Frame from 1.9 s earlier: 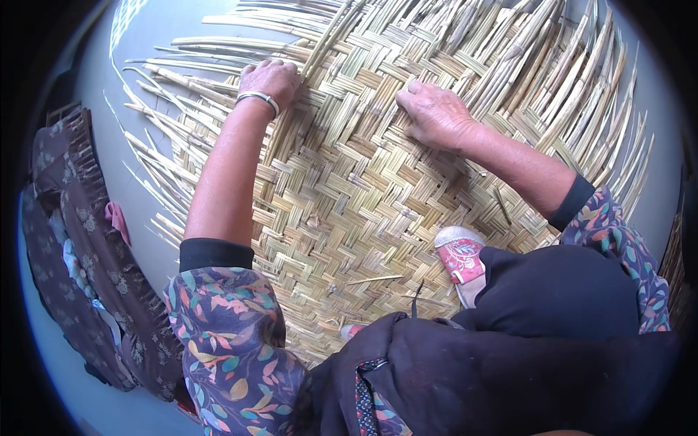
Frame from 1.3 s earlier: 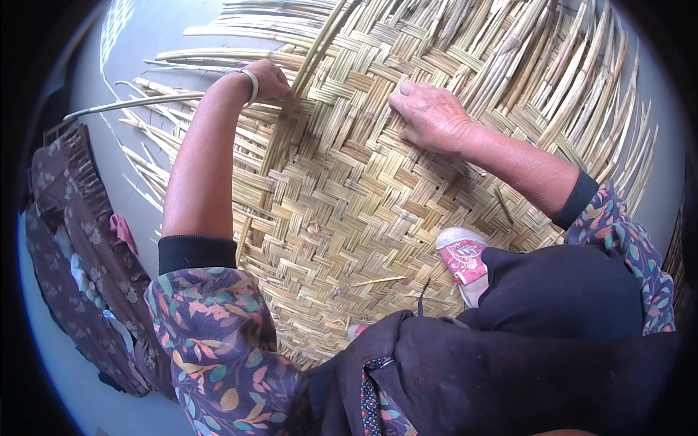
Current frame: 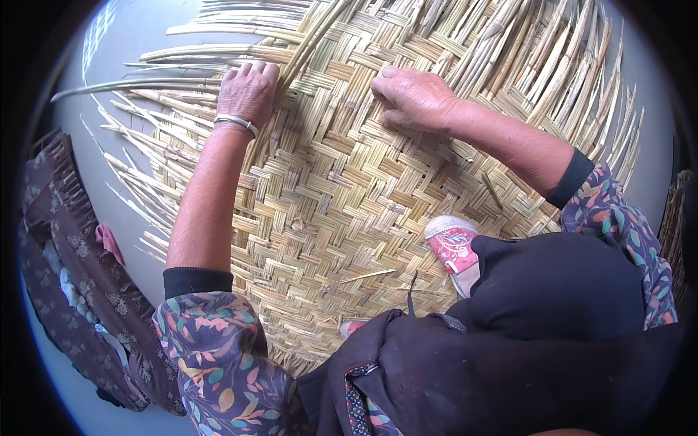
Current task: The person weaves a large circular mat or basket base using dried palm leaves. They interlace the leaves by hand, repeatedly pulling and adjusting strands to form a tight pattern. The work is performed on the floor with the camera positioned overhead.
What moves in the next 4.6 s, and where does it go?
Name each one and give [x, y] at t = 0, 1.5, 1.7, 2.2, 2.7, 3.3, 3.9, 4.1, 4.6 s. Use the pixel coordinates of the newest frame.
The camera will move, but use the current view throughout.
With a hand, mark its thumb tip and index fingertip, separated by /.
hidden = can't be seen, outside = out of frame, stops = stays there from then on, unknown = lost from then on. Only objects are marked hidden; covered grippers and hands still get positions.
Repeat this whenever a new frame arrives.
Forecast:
long pair of dried weaving strips: [289, 74] [289, 74] [289, 74] [289, 74] [289, 74] [226, 122] [249, 164] [241, 167] [237, 166]
pair of pale leaf strips: hidden hidden hidden hidden hidden hidden [173, 164] [169, 158] [187, 143]
left hand: [270, 83]/[269, 77] [275, 82]/[272, 79] [270, 84]/[270, 78] [273, 81]/[271, 79] [257, 88]/[249, 92] [250, 124]/[245, 132] [216, 149]/[222, 150] [219, 144]/[225, 148] [229, 136]/[230, 136]
right hand: [382, 117]/[391, 101] [376, 117]/[370, 110] [385, 120]/[386, 107] [377, 115]/[384, 100] [358, 98]/[369, 94] [242, 83]/[238, 87] [226, 102]/[231, 94] [214, 108]/[218, 94] [206, 103]/[213, 95]

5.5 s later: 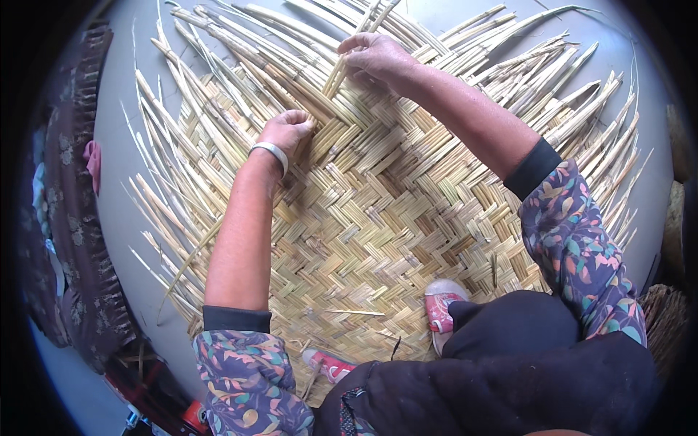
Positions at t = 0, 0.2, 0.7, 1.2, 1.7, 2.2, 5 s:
long pair of dried weaving strips: [327, 96] [328, 93] [335, 102] [338, 105] [342, 103] [366, 77] [408, 49]
left hand: [318, 122]/[314, 118] [317, 121]/[313, 117] [311, 121]/[310, 117] [308, 159]/[291, 143] [306, 147]/[295, 136] [366, 84]/[351, 92] [404, 58]/[388, 64]
right hand: [349, 61]/[342, 51] [345, 41]/[343, 34] [385, 47]/[382, 42] [390, 51]/[387, 49] [397, 47]/[391, 46] [400, 19]/[392, 32] [451, 28]/[442, 23]

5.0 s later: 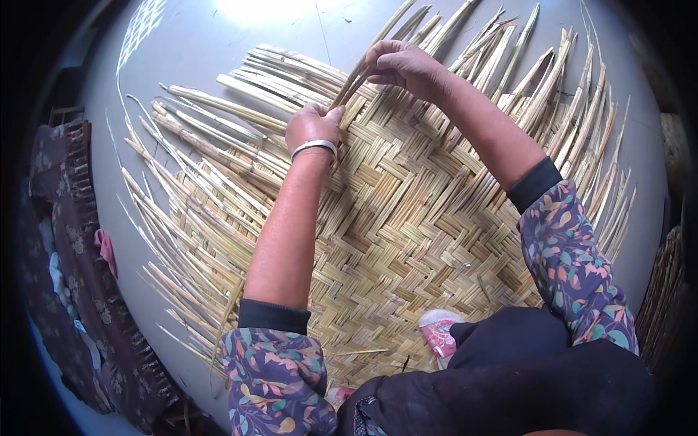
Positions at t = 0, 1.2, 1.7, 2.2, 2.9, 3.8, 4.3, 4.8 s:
long pair of dried weaving strips: [337, 105] [328, 110] [299, 179] [299, 179] [249, 279] [240, 304] [239, 313] [250, 286]
bunch of flat dried strips: [300, 68] [266, 62] [289, 66] hidden hidden hidden hidden hidden
left hand: [340, 111]/[328, 121] [328, 115]/[324, 113] [341, 133]/[333, 118] [269, 248]/[244, 240] [242, 287]/[239, 298] [224, 343]/[221, 342] [219, 353]/[227, 353] [225, 356]/[228, 354]
right hand: [371, 65]/[361, 64] [324, 87]/[325, 73] [330, 108]/[340, 79] [317, 137]/[296, 116] [293, 237]/[278, 221] [322, 227]/[296, 211] [324, 246]/[290, 205] [270, 249]/[261, 235]

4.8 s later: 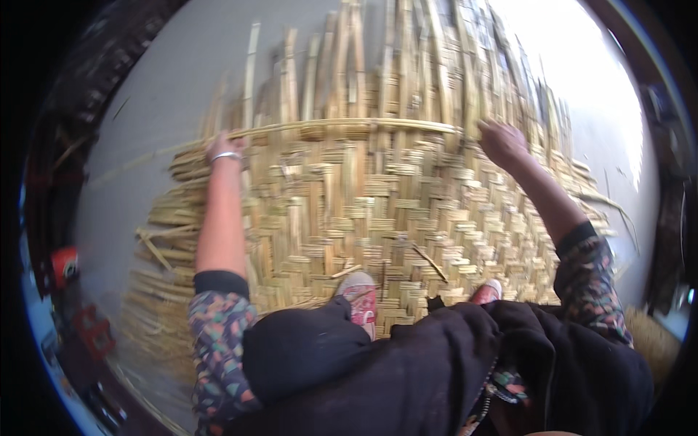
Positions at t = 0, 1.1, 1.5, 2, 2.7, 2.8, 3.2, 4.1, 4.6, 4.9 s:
long pair of dried weaving strips: [365, 122] [398, 101] [428, 80] [452, 94] [412, 87] [413, 85] [401, 84] [361, 121] [330, 119] [324, 114]
bunch of long tan strips: hidden [392, 84] [397, 69] [415, 61] [419, 40] [415, 43] [389, 59] [396, 84] [396, 84] hidden
left hand: [236, 124]/[236, 127] [391, 111]/[380, 100] [432, 89]/[405, 94] [430, 86]/[428, 91] [418, 57]/[412, 62] [401, 50]/[401, 63] [384, 51]/[385, 52] [330, 112]/[330, 109] [293, 117]/[294, 122] [307, 108]/[312, 107]
right hand: [484, 145]/[485, 134] [440, 126]/[445, 126] [453, 120]/[453, 124] [451, 121]/[455, 127] [443, 128]/[441, 125] [444, 127]/[443, 125] [441, 127]/[444, 124] [445, 147]/[441, 127] [411, 118]/[411, 121] [370, 123]/[377, 122]

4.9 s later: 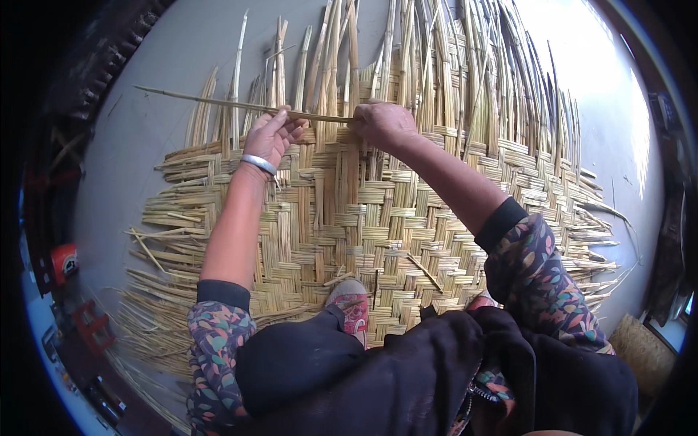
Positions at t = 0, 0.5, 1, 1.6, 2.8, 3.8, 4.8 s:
long pair of dried weaving strips: [305, 116] [303, 80] [324, 67] [353, 61] [361, 62] [347, 81] [322, 66]
small bunch of tan strips: [327, 60] [327, 69] [331, 63] [325, 54] [338, 32] [341, 26] [342, 46]
left hand: [285, 112]/[291, 110] [323, 111]/[316, 106] [334, 112]/[325, 98] [344, 105]/[336, 102] [349, 84]/[351, 80] [351, 60]/[355, 58] [327, 93]/[323, 84]
right hand: [354, 125]/[362, 123] [356, 116]/[364, 118] [359, 114]/[366, 115] [363, 109]/[371, 111] [362, 113]/[368, 111] [362, 118]/[363, 113] [358, 117]/[357, 114]

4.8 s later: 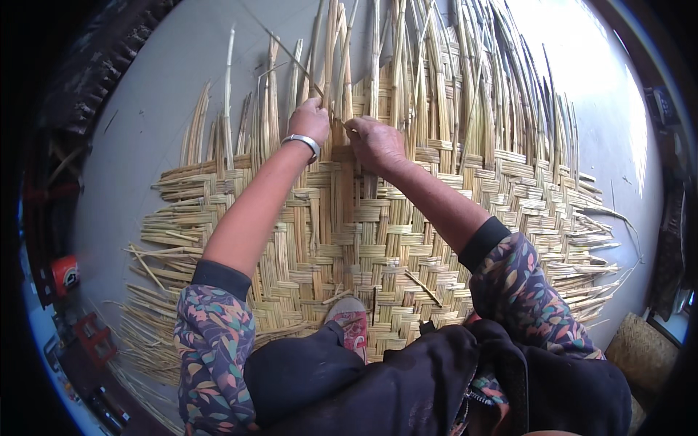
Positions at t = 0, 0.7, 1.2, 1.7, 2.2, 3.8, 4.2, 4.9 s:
long pair of dried weaving strips: [311, 82] [263, 109] [259, 147] [257, 149] [235, 136] [302, 87] [245, 114] [217, 158]
small bunch of tan strips: [330, 60] [324, 74] stops
left hand: [317, 109]/[313, 100] [279, 106]/[277, 103] [270, 143]/[267, 141] [241, 148]/[243, 150] [238, 127]/[247, 123] [290, 102]/[289, 101] [241, 108]/[239, 99] [210, 160]/[207, 156]
right hand: [350, 134]/[348, 130] [345, 134]/[349, 131] [356, 148]/[353, 144] [346, 145]/[346, 144] [298, 149]/[310, 143] [306, 137]/[314, 131] [296, 153]/[307, 133] [268, 152]/[270, 143]

